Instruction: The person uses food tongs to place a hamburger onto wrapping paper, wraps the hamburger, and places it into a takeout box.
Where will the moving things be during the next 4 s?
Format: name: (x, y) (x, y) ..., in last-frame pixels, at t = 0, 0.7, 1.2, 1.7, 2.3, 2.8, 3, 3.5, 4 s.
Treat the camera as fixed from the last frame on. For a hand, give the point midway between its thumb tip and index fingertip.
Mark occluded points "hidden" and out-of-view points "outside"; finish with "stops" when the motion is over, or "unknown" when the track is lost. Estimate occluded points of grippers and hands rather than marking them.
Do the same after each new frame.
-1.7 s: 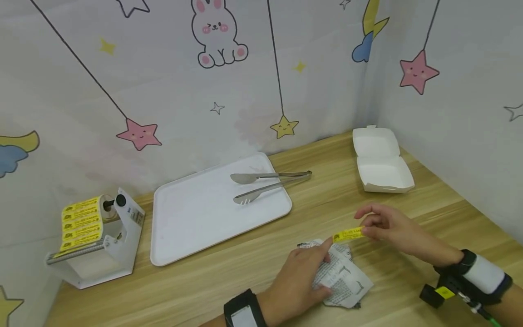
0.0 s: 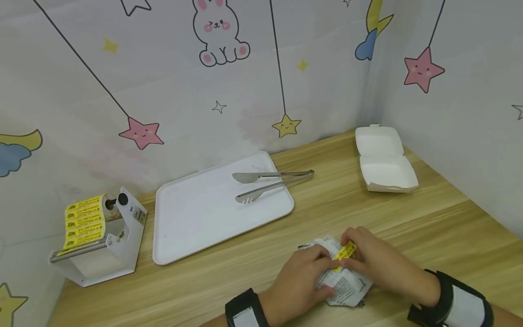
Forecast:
hamburger wrapped in newsprint paper: (341, 274) (340, 275) (338, 275) (335, 277) (326, 282) stops
yellow label sticker: (344, 255) (341, 259) (340, 262) (338, 258) (331, 260) stops
clamshell burger takeout box: (385, 160) (385, 160) (385, 160) (385, 160) (385, 160) (384, 160) (380, 158) (372, 159) (358, 166)
left hand: (333, 275) (331, 274) (331, 277) (330, 279) (327, 193) (366, 174) (372, 178) (374, 184) (363, 194)
right hand: (334, 254) (337, 260) (340, 268) (343, 260) (391, 196) (382, 180) (382, 177) (379, 176) (366, 184)

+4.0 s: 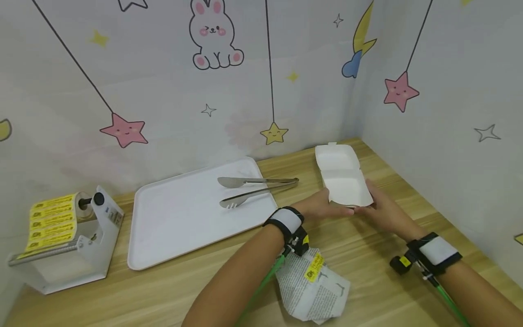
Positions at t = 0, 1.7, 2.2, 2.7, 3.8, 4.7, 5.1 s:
hamburger wrapped in newsprint paper: (311, 287) (311, 287) (311, 287) (311, 287) (314, 285) (303, 271) (255, 285)
yellow label sticker: (314, 267) (314, 267) (314, 267) (314, 267) (318, 272) (311, 259) (266, 271)
clamshell burger takeout box: (342, 175) (248, 260) (234, 282) (213, 269) stops
left hand: (346, 202) (233, 303) unknown
right hand: (349, 193) (275, 285) outside (275, 305) (311, 273) (298, 263) (257, 274)

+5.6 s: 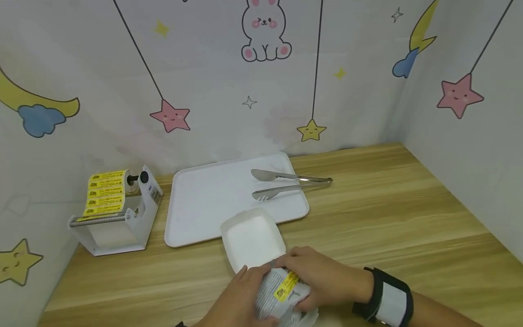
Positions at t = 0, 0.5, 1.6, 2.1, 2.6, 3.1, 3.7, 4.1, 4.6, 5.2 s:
clamshell burger takeout box: (257, 256) (257, 256) (257, 256) (257, 256) (271, 266) (271, 261) (275, 276) (278, 283) (279, 281) (280, 278)
left hand: (271, 290) (272, 296) (268, 293) (260, 275) (240, 241) (231, 231) (235, 238) (245, 258) (253, 265) (253, 265)
right hand: (277, 284) (279, 292) (285, 287) (287, 273) (287, 241) (293, 225) (293, 234) (295, 246) (295, 254) (294, 252)

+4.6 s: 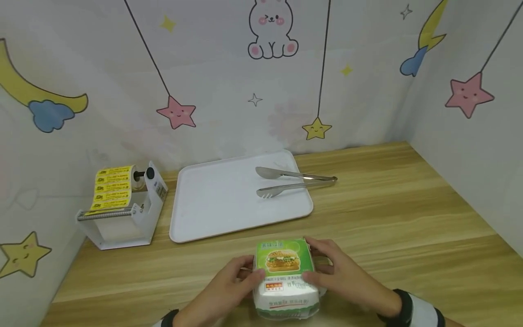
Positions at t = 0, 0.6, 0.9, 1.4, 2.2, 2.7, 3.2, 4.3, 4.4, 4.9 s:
left hand: (257, 262) (257, 262) (262, 260) (269, 277) (262, 275) (262, 273) (262, 274) (269, 272) stops
right hand: (299, 252) (298, 250) (297, 249) (287, 275) (285, 284) (281, 289) (282, 290) (285, 289) (286, 289) (288, 286)

